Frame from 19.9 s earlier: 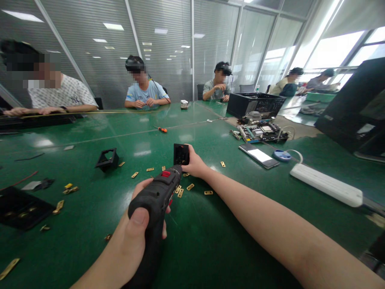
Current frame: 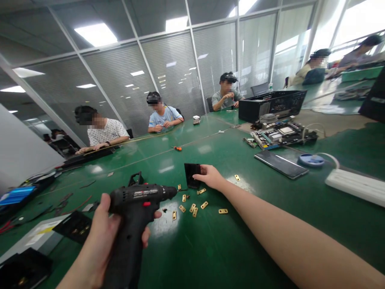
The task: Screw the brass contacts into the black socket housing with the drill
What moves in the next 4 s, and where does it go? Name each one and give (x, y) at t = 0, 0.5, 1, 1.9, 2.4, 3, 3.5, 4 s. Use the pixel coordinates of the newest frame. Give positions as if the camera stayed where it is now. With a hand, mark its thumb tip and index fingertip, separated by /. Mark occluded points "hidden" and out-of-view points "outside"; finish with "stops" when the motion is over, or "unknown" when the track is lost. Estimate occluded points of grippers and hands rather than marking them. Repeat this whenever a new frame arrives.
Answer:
black cordless drill: (134, 218) (165, 254) (190, 257) (235, 260) (228, 262) stops
black socket housing: (192, 175) (178, 174) (192, 166) (170, 197) (163, 202) (127, 217) (123, 224) (119, 232)
black socket housing: (137, 179) (137, 179) (137, 179) (137, 179) (137, 179) (137, 179) (136, 179) (142, 194)
left hand: (121, 193)/(155, 198) (158, 266)/(157, 221) unknown
right hand: (193, 173)/(192, 170) (184, 183)/(183, 170) (194, 163)/(196, 160) (170, 197)/(169, 182) (159, 205)/(164, 199) (203, 212)/(202, 203) (217, 199)/(219, 198) (218, 201)/(218, 198)

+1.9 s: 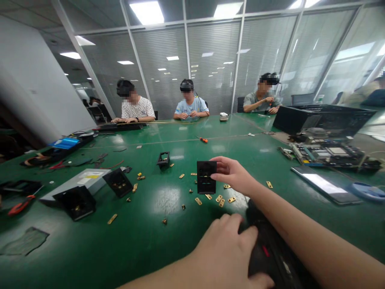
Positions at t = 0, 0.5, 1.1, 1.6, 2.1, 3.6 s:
black cordless drill: (269, 253) (261, 252) stops
black socket housing: (206, 177) (199, 180) (154, 184) (150, 189) (147, 194) hidden
black socket housing: (164, 160) (164, 160) (164, 160) (165, 154) (169, 168) (178, 174)
left hand: (266, 273)/(253, 231) (202, 186)/(192, 159) (165, 176)/(146, 163) (174, 155)/(161, 153) (163, 175)/(164, 158) (183, 178)/(170, 174)
right hand: (211, 177)/(209, 164) (201, 181)/(201, 178) (244, 200)/(241, 191) (255, 194)/(252, 193) (254, 195)/(252, 193) (258, 199)/(255, 196)

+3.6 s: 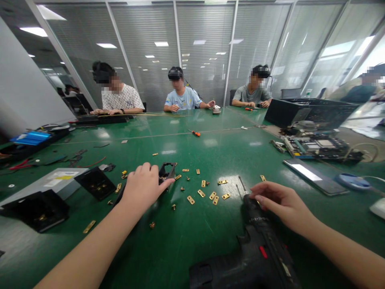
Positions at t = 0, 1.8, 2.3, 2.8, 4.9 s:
right hand: (255, 197)/(251, 193) (256, 196)/(251, 190) (257, 198)/(251, 189) (256, 197)/(251, 189) (246, 218)/(254, 214)

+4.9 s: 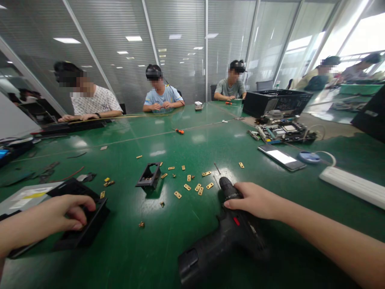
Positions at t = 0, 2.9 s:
black cordless drill: (233, 226) (209, 226)
right hand: (225, 202)/(233, 198) (229, 231)/(208, 216)

